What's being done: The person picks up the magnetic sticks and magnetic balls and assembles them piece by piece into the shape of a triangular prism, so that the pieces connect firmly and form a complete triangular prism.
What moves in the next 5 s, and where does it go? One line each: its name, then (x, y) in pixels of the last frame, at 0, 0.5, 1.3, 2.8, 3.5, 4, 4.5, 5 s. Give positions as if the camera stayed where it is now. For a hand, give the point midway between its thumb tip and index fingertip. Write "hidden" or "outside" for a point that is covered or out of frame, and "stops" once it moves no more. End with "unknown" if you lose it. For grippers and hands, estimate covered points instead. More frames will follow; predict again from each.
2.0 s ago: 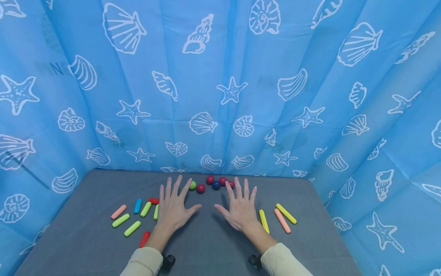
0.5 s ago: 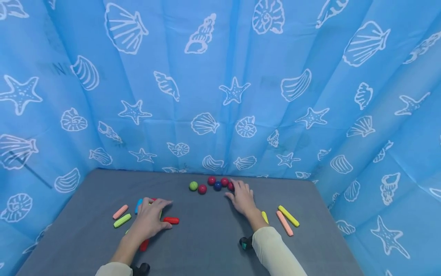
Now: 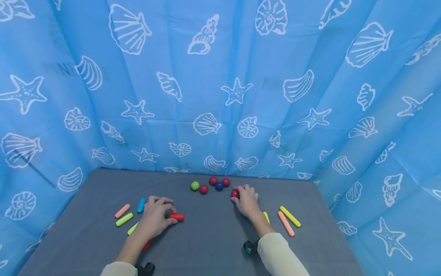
red magnetic stick: (176, 217) (196, 216) (211, 225) stops
red magnetic ball: (235, 194) (227, 213) (224, 224) stops
green magnetic ball: (195, 186) (195, 186) (195, 186) (198, 218) (201, 224) stops
light green magnetic stick: (161, 212) (161, 212) (161, 212) (161, 212) (161, 212) (161, 212) (161, 209) (181, 204)
left hand: (182, 219) (202, 218) (215, 225) (204, 220) (207, 226) (203, 223) (169, 209) (185, 205)
right hand: (237, 194) (231, 214) (223, 226) stops

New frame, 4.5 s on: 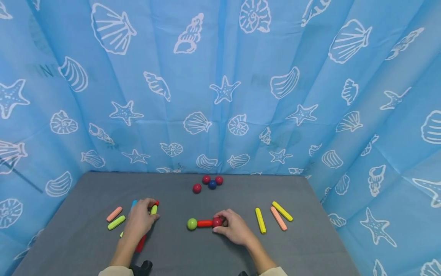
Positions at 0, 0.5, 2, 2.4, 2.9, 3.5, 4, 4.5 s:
red magnetic stick: (205, 224) (205, 224) (195, 224) (195, 224) (197, 228) (195, 226) (197, 211) (197, 211)
red magnetic ball: (217, 222) (218, 222) (207, 225) (207, 226) (209, 232) (201, 238) (191, 222) (191, 223)
green magnetic ball: (192, 224) (192, 224) (183, 223) (182, 223) (185, 223) (189, 214) (201, 201) (202, 200)
light green magnetic stick: (154, 210) (173, 204) (188, 211) (188, 211) (193, 212) (200, 211) (210, 208) (210, 208)
red magnetic ball: (197, 188) (197, 188) (197, 188) (197, 190) (204, 202) (212, 207) (220, 215) (219, 215)
left hand: (162, 209) (178, 205) (191, 222) (191, 223) (193, 224) (194, 215) (199, 224) (157, 236)
right hand: (218, 224) (218, 224) (202, 192) (200, 193) (205, 202) (214, 208) (221, 216) (220, 216)

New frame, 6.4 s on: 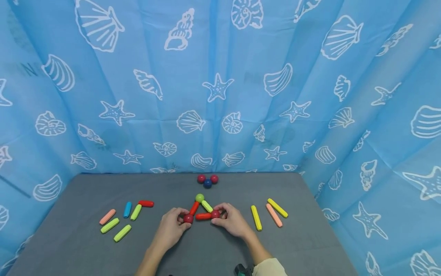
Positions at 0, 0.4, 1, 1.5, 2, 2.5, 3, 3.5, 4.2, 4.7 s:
red magnetic ball: (188, 219) (191, 217) (190, 218) (190, 218) (190, 218) (190, 218) (190, 218) (190, 218) (189, 213) (188, 209)
green magnetic ball: (200, 198) (202, 196) (201, 197) (201, 197) (201, 197) (201, 197) (201, 197) (201, 197) (206, 200) (210, 202)
red magnetic ball: (216, 215) (216, 215) (216, 214) (216, 215) (216, 215) (215, 215) (214, 216) (214, 216) (210, 222) (206, 226)
red magnetic stick: (146, 203) (146, 203) (148, 204) (149, 200) (187, 206) (190, 212) (190, 213) (190, 213) (190, 213) (188, 205)
blue magnetic ball: (207, 183) (207, 183) (207, 183) (207, 183) (207, 183) (207, 183) (211, 189) (214, 195) (190, 206) (188, 197)
left hand: (195, 220) (196, 217) (153, 203) (158, 200) (193, 208) (198, 215) (197, 216) (197, 216) (196, 216) (192, 210)
right hand: (217, 215) (217, 216) (218, 216) (218, 216) (218, 215) (217, 214) (210, 186) (215, 195) (194, 204) (213, 202)

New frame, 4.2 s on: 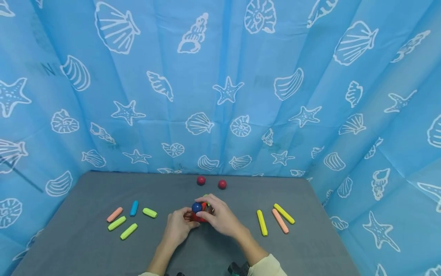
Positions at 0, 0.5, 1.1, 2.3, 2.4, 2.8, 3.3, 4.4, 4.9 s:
red magnetic stick: (205, 205) (205, 208) (215, 210) stops
red magnetic ball: (195, 214) (194, 211) (209, 201) stops
green magnetic ball: (212, 202) (216, 204) (222, 220) stops
light green magnetic stick: (214, 212) (214, 215) (210, 220) stops
red magnetic ball: (215, 224) (212, 228) (198, 220) stops
red magnetic stick: (200, 219) (203, 220) (204, 210) stops
red magnetic stick: (196, 215) (194, 206) (210, 196) stops
blue magnetic ball: (197, 207) (194, 198) (211, 188) stops
light green magnetic stick: (150, 212) (150, 212) (150, 212) (188, 210) (194, 212) (198, 215) (199, 213) (199, 213) (203, 217)
red magnetic ball: (201, 180) (201, 180) (201, 180) (201, 180) (201, 180) (201, 180) (201, 180) (197, 184) (201, 205)
left hand: (202, 218) (198, 211) (202, 220) (192, 211) (198, 213) (204, 215) (198, 200) (203, 185) (207, 205)
right hand: (201, 206) (219, 204) (224, 220) stops

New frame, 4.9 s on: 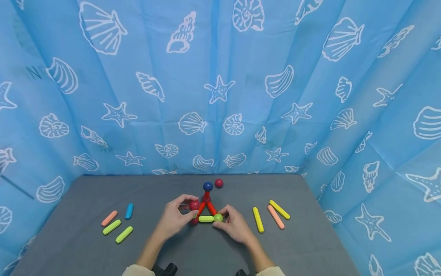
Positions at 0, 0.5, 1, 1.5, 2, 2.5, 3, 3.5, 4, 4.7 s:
red magnetic stick: (212, 209) (210, 205) (203, 203) (199, 203) stops
red magnetic ball: (206, 200) (199, 203) (192, 205) (191, 212) stops
green magnetic ball: (218, 219) (220, 207) (213, 200) (204, 194) stops
light green magnetic stick: (206, 219) (213, 216) (213, 206) (209, 202) stops
red magnetic ball: (194, 222) (203, 226) (209, 223) (217, 214) (217, 214) (217, 214) (217, 214) hidden hidden (217, 215)
red magnetic stick: (207, 195) (199, 197) (192, 201) (192, 208) stops
blue magnetic ball: (208, 186) (200, 188) (192, 194) (192, 200) stops
light green magnetic stick: (199, 217) (203, 220) (209, 219) (217, 208) stops
red magnetic ball: (194, 205) (203, 211) (209, 210) (218, 200) stops
long yellow magnetic stick: (258, 219) (258, 219) (258, 219) (258, 219) (258, 219) (249, 208) (220, 181) (202, 199) (202, 204) (205, 207)
left hand: (202, 205) (195, 196) (199, 205) (199, 214) stops
right hand: (221, 219) (225, 208) (212, 220) (223, 209) (246, 213) (253, 206) (223, 182) (206, 200) (205, 202) (216, 211)

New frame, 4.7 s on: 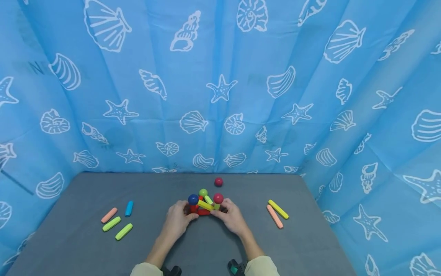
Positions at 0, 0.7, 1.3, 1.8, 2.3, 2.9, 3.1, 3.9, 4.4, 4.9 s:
red magnetic stick: (199, 201) (199, 201) (199, 201) hidden hidden hidden hidden (213, 212) stops
red magnetic ball: (194, 211) (193, 214) (193, 214) (193, 214) (192, 213) (192, 212) (191, 213) (214, 202) (221, 203) (222, 203)
green magnetic ball: (203, 192) (203, 192) (203, 192) (203, 192) (203, 192) (203, 192) (209, 197) (211, 224) stops
light green magnetic stick: (208, 200) (208, 200) (208, 200) (208, 200) (208, 200) hidden hidden (201, 217) stops
red magnetic ball: (216, 213) (217, 213) (217, 213) hidden hidden hidden hidden (193, 210) (197, 205) (197, 205)
red magnetic stick: (204, 212) (204, 212) (204, 212) (204, 212) (204, 212) (204, 212) (201, 216) (204, 205) (210, 205) (210, 205)
red magnetic stick: (194, 207) (194, 207) (194, 207) (194, 207) (194, 207) (194, 207) (192, 207) (215, 197) (222, 200) (222, 200)
blue magnetic ball: (193, 199) (193, 199) (193, 199) (193, 199) (193, 199) (193, 199) (192, 198) (217, 190) (223, 193) (223, 193)
light green magnetic stick: (217, 206) (217, 206) (217, 206) (217, 206) (217, 206) (217, 206) (214, 216) (193, 205) (198, 200) (198, 200)
red magnetic ball: (218, 199) (218, 199) (218, 199) (218, 199) (218, 199) (218, 199) (216, 207) (193, 198) (198, 192) (198, 192)
light green magnetic stick: (124, 232) (124, 231) (156, 205) (203, 187) (207, 197) (206, 200) (204, 203) (205, 193) (211, 193) (211, 193)
left hand: (198, 211) (131, 232) (159, 206) (206, 190) (211, 198) (197, 208) (198, 221) (196, 210) (176, 201) (132, 202)
right hand: (215, 210) (216, 210) (216, 210) (216, 210) (216, 209) (215, 212) (214, 219) (220, 221) (223, 204) (224, 205)

